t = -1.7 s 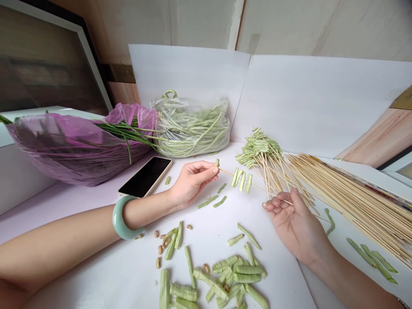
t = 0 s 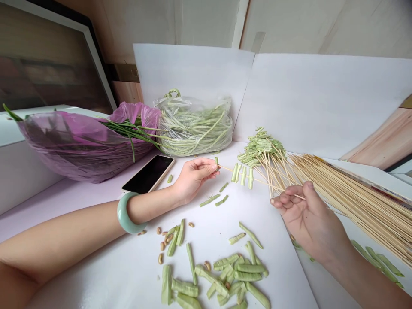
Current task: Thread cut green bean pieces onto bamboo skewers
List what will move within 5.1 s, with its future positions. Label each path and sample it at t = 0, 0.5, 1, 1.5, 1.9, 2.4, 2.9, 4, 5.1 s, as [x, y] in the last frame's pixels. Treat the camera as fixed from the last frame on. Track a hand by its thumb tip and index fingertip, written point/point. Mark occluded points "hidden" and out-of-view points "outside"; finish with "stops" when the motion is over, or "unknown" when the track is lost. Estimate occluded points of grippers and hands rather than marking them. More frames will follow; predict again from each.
bamboo skewer with bean pieces: [274, 186] [282, 187] [278, 192] [294, 184] [320, 177] [303, 181] [304, 184] [291, 188] [291, 188]
cut green bean piece: [217, 162] [221, 171] [223, 176] [244, 167] [245, 165] [245, 162] [244, 165] [241, 178] [242, 177]
left hand: [221, 167]/[219, 167] [225, 176]/[221, 174] [228, 181]/[224, 179] [226, 174]/[224, 180] [240, 294]/[252, 292] [253, 273]/[245, 261] [220, 270]/[222, 274] [226, 174]/[223, 174] [227, 173]/[224, 172]
right hand: [308, 178]/[292, 192] [320, 176]/[302, 193] [314, 182]/[293, 199] [328, 172]/[311, 190] [354, 170]/[335, 183] [338, 169]/[322, 186] [335, 170]/[320, 188] [326, 174]/[310, 196] [327, 172]/[312, 195]

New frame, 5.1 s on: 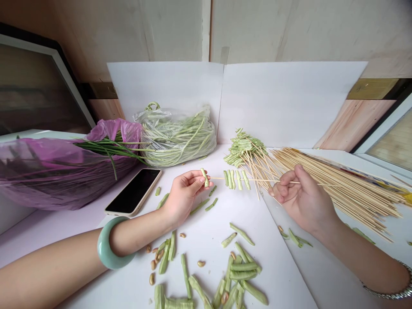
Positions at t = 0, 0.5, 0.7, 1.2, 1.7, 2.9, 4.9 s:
bamboo skewer with bean pieces: [269, 181] [269, 182] [269, 182] [262, 186] [254, 185] [244, 176] hidden
cut green bean piece: [226, 179] [225, 179] [223, 179] [217, 180] [211, 178] [201, 173] hidden
cut green bean piece: [205, 178] [206, 179] [206, 178] [210, 180] [207, 177] [197, 172] hidden
left hand: [210, 177]/[208, 176] [212, 179]/[210, 178] [212, 179]/[211, 178] [214, 182]/[215, 179] [210, 178]/[212, 181] [209, 175]/[209, 180] [215, 185]/[217, 185]
right hand: [294, 162]/[287, 185] [292, 162]/[285, 185] [293, 166]/[284, 187] [286, 169]/[274, 189] [281, 172]/[269, 189] [271, 181]/[266, 183] [338, 169]/[340, 169]

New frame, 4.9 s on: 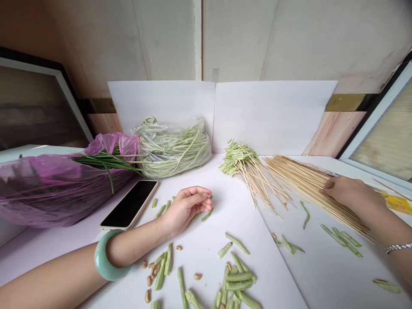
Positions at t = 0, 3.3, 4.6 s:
left hand: [210, 196]/[212, 195] [212, 200]/[213, 200] [230, 229]/[227, 226]

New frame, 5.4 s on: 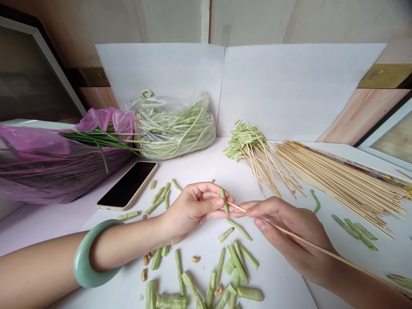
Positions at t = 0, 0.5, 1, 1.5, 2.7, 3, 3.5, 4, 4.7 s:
bamboo skewer: [303, 240] [303, 244] [300, 247] [303, 230] [303, 229] [304, 226] [305, 222] [304, 221] [300, 221]
left hand: [230, 201]/[227, 199] [231, 207]/[228, 203] [232, 213]/[227, 207] [230, 204]/[230, 201] [230, 202]/[228, 203] [230, 204]/[227, 207] [229, 205]/[223, 209] [232, 207]/[223, 211] [235, 215]/[229, 211]
right hand: [256, 221]/[247, 221] [259, 227]/[249, 226] [257, 231]/[253, 236] [252, 215]/[253, 211] [247, 211]/[248, 219] [246, 209]/[247, 216] [247, 209]/[252, 217] [246, 209]/[248, 216] [243, 214]/[247, 218]

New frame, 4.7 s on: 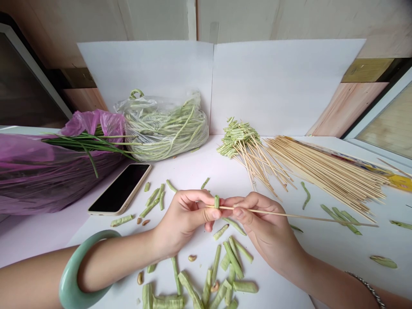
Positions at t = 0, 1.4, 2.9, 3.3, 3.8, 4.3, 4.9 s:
bamboo skewer: [286, 215] [308, 191] [291, 210] [290, 214] [290, 213] [288, 215] [288, 217]
cut green bean piece: [217, 203] [255, 173] [237, 198] [235, 201] [234, 202] [232, 204] [228, 205]
cut green bean piece: hidden hidden [215, 194] [216, 198] [217, 200] [217, 203] [217, 204]
left hand: [225, 213]/[219, 209] [236, 249]/[248, 242] [220, 197]/[219, 197] [221, 201]/[219, 200] [223, 204]/[224, 203] [225, 207]/[222, 207] [225, 208]/[221, 209]
right hand: [234, 211]/[237, 215] [265, 175]/[271, 184] [244, 199]/[251, 211] [243, 201]/[250, 213] [241, 203]/[250, 215] [239, 204]/[250, 219] [236, 207]/[240, 217]

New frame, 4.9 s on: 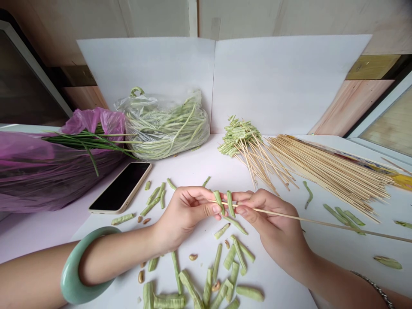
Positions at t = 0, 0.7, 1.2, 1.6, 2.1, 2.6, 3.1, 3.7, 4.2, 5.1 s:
bamboo skewer: [293, 217] [294, 204] [303, 193] [300, 197] [292, 205] [286, 211] [288, 202] [287, 209] [289, 212] [303, 202]
cut green bean piece: [230, 204] [232, 199] [251, 181] [248, 187] [238, 194] [230, 205] [237, 198] [237, 201] [231, 206] [246, 199]
cut green bean piece: [220, 203] [225, 199] [244, 181] [242, 186] [232, 194] [225, 205] [232, 198] [232, 201] [227, 206] [240, 200]
cut green bean piece: hidden hidden hidden [222, 201] [220, 191] [220, 198] [217, 195] [220, 200] [222, 206] [235, 200]
left hand: [228, 207]/[224, 208] [232, 216]/[223, 223] [218, 258]/[207, 258] [225, 198]/[220, 210] [222, 193]/[223, 196] [222, 194]/[221, 203] [220, 193]/[222, 201] [226, 198]/[222, 204] [230, 205]/[227, 214] [235, 278]/[234, 265]
right hand: [238, 207]/[243, 216] [242, 198]/[247, 207] [261, 182]/[264, 193] [259, 189]/[264, 198] [246, 197]/[250, 204] [238, 206]/[242, 213] [248, 195]/[254, 205] [246, 200]/[255, 214] [239, 206]/[245, 216] [253, 194]/[261, 208]

